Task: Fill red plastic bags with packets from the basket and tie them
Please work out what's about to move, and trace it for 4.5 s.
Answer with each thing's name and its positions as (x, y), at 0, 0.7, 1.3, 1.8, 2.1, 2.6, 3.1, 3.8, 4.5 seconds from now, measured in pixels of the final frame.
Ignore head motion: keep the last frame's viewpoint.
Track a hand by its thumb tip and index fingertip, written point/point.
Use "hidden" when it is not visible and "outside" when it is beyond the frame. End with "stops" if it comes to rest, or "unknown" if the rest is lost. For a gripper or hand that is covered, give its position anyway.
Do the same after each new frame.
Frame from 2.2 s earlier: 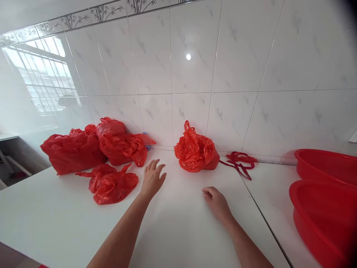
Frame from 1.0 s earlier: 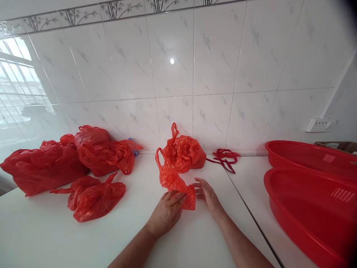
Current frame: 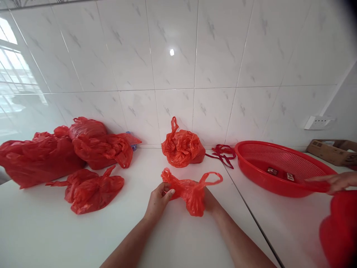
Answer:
red plastic bag: (190, 192) (176, 200) (176, 185) (186, 196) (177, 189) (178, 180) (186, 187) (188, 196) (188, 199)
left hand: (173, 189)/(173, 189) (178, 195)/(174, 196) (149, 181)/(147, 182) (175, 202)/(176, 179) (163, 189)/(166, 192) (167, 188)/(162, 192) (163, 188)/(159, 187) (169, 188)/(174, 187) (167, 185)/(171, 185)
right hand: (187, 189)/(189, 193) (178, 195)/(179, 202) (207, 178)/(209, 178) (203, 178)/(202, 178) (205, 174)/(207, 169) (166, 213)/(157, 210) (202, 181)/(205, 181) (201, 184)/(201, 186) (188, 193)/(187, 186)

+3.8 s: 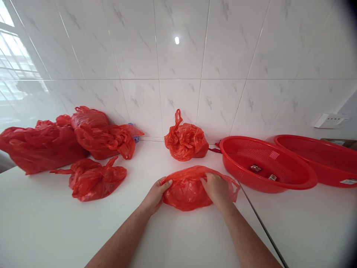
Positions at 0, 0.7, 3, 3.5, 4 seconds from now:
right hand: (204, 178)/(203, 180) (190, 186)/(190, 179) unknown

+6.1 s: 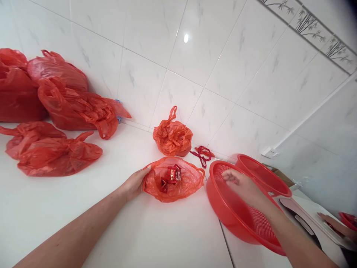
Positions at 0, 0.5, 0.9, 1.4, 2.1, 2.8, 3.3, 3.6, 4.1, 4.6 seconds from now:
red plastic bag: (173, 181) (173, 180) (173, 179) (172, 180) (170, 182) (188, 177) (186, 198) (187, 198) (175, 189) (173, 180)
right hand: (228, 184)/(223, 180) (184, 167)/(178, 161) (203, 182)/(204, 168) (200, 173)/(200, 172) (186, 177)/(188, 164) (236, 147)/(232, 150) (221, 201)/(211, 175) (202, 231)/(200, 186) (195, 173)/(190, 169) (183, 167)/(180, 164)

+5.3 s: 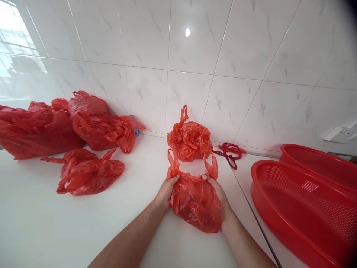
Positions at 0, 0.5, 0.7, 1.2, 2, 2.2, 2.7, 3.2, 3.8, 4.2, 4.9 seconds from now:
red plastic bag: (195, 199) (194, 204) (195, 207) (195, 212) (198, 214) (197, 213) (197, 214) (199, 213) (203, 208) (213, 205) (215, 206)
left hand: (181, 175)/(185, 175) (182, 177)/(181, 182) (182, 175)/(183, 183) (191, 181)/(193, 186) (188, 177)/(189, 172) (187, 176)/(190, 171) (189, 180)/(188, 172) (193, 186)/(189, 184) (191, 186)/(190, 190) (217, 227)/(221, 236) (221, 227)/(220, 200)
right hand: (206, 176)/(202, 181) (203, 178)/(203, 187) (207, 175)/(206, 192) (197, 182)/(193, 188) (199, 180)/(192, 181) (208, 173)/(196, 183) (191, 188)/(190, 179) (200, 185)/(195, 179) (211, 176)/(209, 173) (222, 177)/(218, 170) (223, 175)/(219, 171)

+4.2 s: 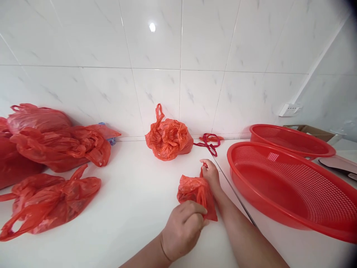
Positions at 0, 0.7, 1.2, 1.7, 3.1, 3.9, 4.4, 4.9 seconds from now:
red plastic bag: (197, 197) (200, 197) (201, 206) (102, 178) (83, 183) stops
red plastic bag: hidden hidden hidden hidden (158, 127) (154, 122) (162, 179) (164, 179)
left hand: (201, 217)/(204, 225) (205, 216)/(200, 191) (195, 213)/(198, 199) (100, 185)/(95, 175) (160, 144)/(160, 148) (141, 129)/(136, 128) unknown
right hand: (204, 167)/(200, 161) (204, 165)/(201, 163) (198, 168)/(197, 164) (198, 170)/(196, 168) (198, 169)/(193, 171) (196, 170)/(192, 173) (174, 190)/(170, 182) (195, 169)/(193, 170)

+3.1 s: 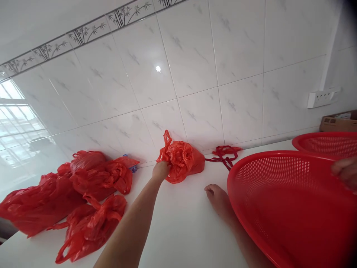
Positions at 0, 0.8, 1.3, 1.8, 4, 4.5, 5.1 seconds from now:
red plastic bag: (166, 151) (155, 151) (172, 205) (176, 204) (186, 220) (192, 221) (199, 221)
left hand: (171, 167)/(170, 171) (145, 160)/(142, 159) unknown
right hand: (210, 191)/(206, 193) (208, 192)/(206, 195) (184, 216)/(180, 208) (205, 191)/(204, 192) unknown

